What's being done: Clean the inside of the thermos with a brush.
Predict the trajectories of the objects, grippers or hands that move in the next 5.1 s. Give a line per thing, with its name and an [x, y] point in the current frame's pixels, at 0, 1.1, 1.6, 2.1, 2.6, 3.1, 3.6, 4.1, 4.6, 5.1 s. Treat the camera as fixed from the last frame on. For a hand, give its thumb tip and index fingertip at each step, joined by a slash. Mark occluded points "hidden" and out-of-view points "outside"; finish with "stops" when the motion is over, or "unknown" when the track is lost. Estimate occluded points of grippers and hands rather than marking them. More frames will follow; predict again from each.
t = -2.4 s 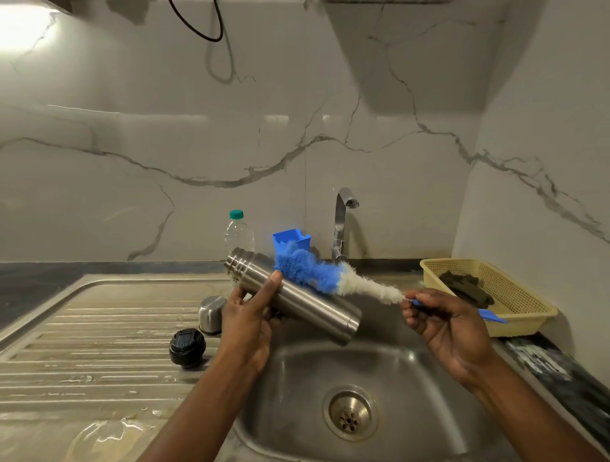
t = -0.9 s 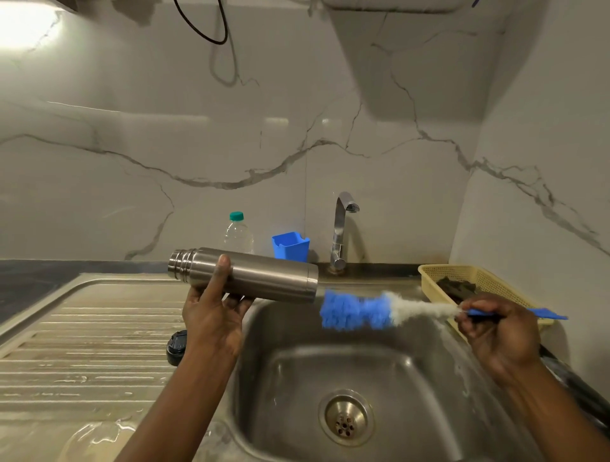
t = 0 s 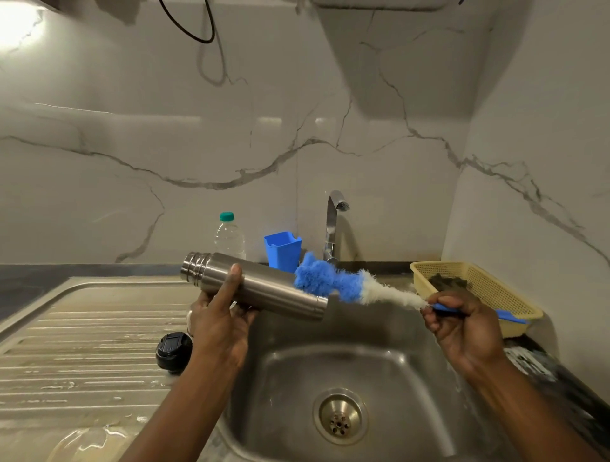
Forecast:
stainless steel thermos: [255, 285] [278, 294] [308, 316] [308, 320] [311, 327] [311, 330] [316, 327] [298, 313] [291, 306] [267, 287]
blue and white bottle brush: [398, 297] [390, 297] [368, 284] [374, 282] [367, 283] [375, 287] [369, 281] [379, 294] [371, 297] [395, 299]
left hand: [238, 271]/[232, 268] [258, 281]/[253, 268] [286, 296]/[283, 279] [289, 298]/[285, 283] [295, 302]/[290, 286] [294, 302]/[290, 288] [296, 301]/[293, 288] [279, 293]/[277, 281] [273, 289]/[268, 276] [250, 276]/[244, 263]
right hand: [440, 303]/[436, 303] [429, 301]/[421, 302] [409, 298]/[395, 295] [415, 292]/[404, 290] [409, 296]/[394, 290] [417, 294]/[406, 291] [411, 294]/[399, 292] [417, 298]/[405, 297] [411, 302]/[397, 302] [436, 302]/[428, 303]

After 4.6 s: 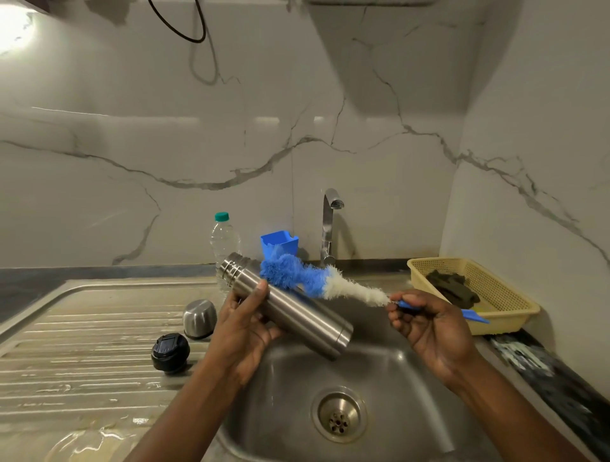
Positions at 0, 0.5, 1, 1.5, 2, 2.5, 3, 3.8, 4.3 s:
stainless steel thermos: [286, 305] [262, 287] [246, 282] [251, 285] [238, 276] [244, 286] [252, 285] [283, 299] [296, 314]
blue and white bottle brush: [366, 294] [390, 296] [410, 294] [393, 296] [400, 316] [403, 292] [406, 293] [371, 292] [364, 284]
left hand: [267, 289]/[263, 276] [244, 275]/[238, 263] [226, 271]/[223, 260] [228, 275]/[227, 264] [217, 265]/[219, 267] [222, 268]/[231, 267] [229, 271]/[231, 264] [266, 284]/[263, 273] [280, 293]/[274, 280]
right hand: [406, 299]/[392, 299] [431, 299]/[422, 300] [454, 298]/[449, 299] [436, 299]/[434, 301] [443, 306]/[435, 309] [447, 297]/[441, 297] [447, 295]/[442, 296] [413, 296]/[402, 297] [407, 292]/[392, 289]

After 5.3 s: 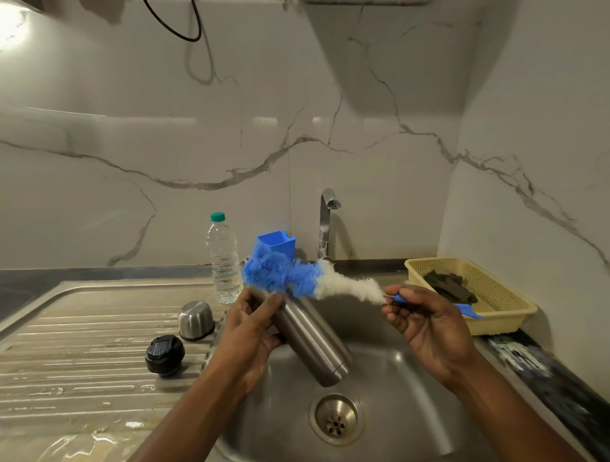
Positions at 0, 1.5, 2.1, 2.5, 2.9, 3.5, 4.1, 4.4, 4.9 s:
stainless steel thermos: [299, 325] [267, 293] [248, 288] [238, 285] [237, 286] [240, 288] [254, 287] [267, 298] [279, 303]
blue and white bottle brush: [355, 288] [375, 293] [381, 296] [399, 295] [400, 292] [385, 291] [391, 293] [376, 293] [368, 291]
left hand: [280, 297]/[278, 288] [243, 278]/[246, 270] [226, 274]/[225, 265] [213, 270]/[214, 263] [210, 272]/[215, 266] [213, 272]/[225, 269] [227, 273]/[231, 268] [238, 277]/[243, 270] [252, 279]/[257, 273]
right hand: [402, 293]/[388, 290] [416, 297]/[405, 297] [421, 297]/[411, 299] [440, 297]/[435, 297] [440, 296]/[430, 297] [426, 295]/[417, 297] [431, 295]/[420, 295] [416, 296]/[405, 297] [405, 295]/[393, 295]

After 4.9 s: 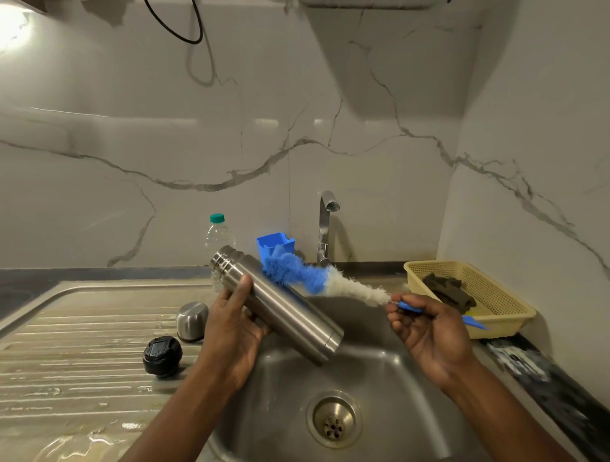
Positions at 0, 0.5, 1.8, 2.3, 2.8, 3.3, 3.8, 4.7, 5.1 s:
stainless steel thermos: [277, 305] [298, 326] [298, 324] [275, 301] [245, 287] [238, 287] [235, 284] [247, 288] [259, 297]
blue and white bottle brush: [366, 293] [357, 283] [348, 284] [364, 292] [384, 297] [376, 298] [395, 294] [372, 298] [365, 297]
left hand: [251, 281]/[256, 275] [278, 297]/[279, 284] [268, 291]/[275, 281] [247, 282]/[251, 268] [227, 276]/[228, 269] [214, 272]/[215, 268] [210, 272]/[214, 268] [217, 275]/[226, 269] [229, 276]/[237, 270]
right hand: [404, 298]/[392, 298] [396, 293]/[383, 291] [387, 298]/[373, 295] [404, 297]/[391, 296] [425, 299]/[413, 300] [418, 301]/[406, 304] [435, 297]/[425, 298] [413, 304]/[403, 305] [404, 303]/[389, 302]

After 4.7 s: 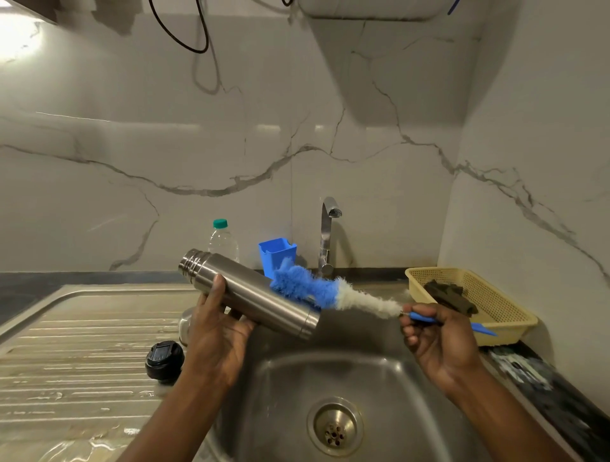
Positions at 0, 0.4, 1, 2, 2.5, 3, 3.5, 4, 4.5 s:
stainless steel thermos: [250, 293] [261, 303] [283, 316] [297, 329] [299, 324] [270, 303] [251, 298] [238, 293] [234, 291]
blue and white bottle brush: [374, 305] [367, 303] [365, 300] [365, 290] [361, 288] [378, 303] [370, 306] [387, 305] [398, 302]
left hand: [220, 280]/[228, 274] [232, 282]/[240, 276] [263, 291]/[263, 283] [282, 307]/[279, 287] [280, 302]/[275, 282] [250, 286]/[252, 272] [231, 281]/[235, 278] [216, 278]/[219, 274] [206, 277]/[220, 275]
right hand: [415, 311]/[404, 312] [405, 309]/[390, 309] [404, 307]/[392, 307] [404, 302]/[393, 299] [400, 302]/[389, 299] [418, 306]/[408, 307] [412, 308]/[400, 311] [429, 307]/[415, 308] [437, 306]/[427, 306]

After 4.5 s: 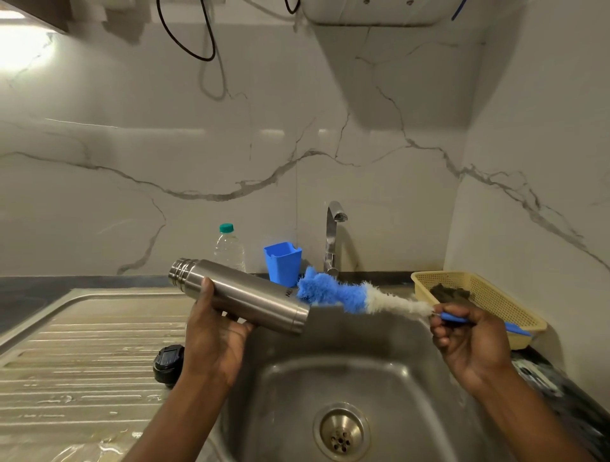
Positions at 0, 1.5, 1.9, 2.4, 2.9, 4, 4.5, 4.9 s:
stainless steel thermos: [240, 295] [302, 339] [309, 340] [301, 334] [301, 331] [253, 295] [249, 294] [235, 287]
blue and white bottle brush: [404, 307] [371, 296] [364, 290] [374, 294] [364, 289] [377, 307] [383, 308] [401, 303]
left hand: [213, 281]/[227, 279] [285, 304]/[289, 295] [291, 305]/[294, 302] [280, 304]/[288, 296] [280, 303]/[287, 292] [224, 280]/[236, 275] [220, 280]/[228, 274] [214, 277]/[217, 272]
right hand: [444, 310]/[434, 310] [412, 305]/[401, 304] [405, 305]/[389, 300] [416, 304]/[406, 301] [401, 304]/[388, 301] [416, 313]/[403, 313] [422, 315]/[408, 315] [433, 309]/[418, 306]

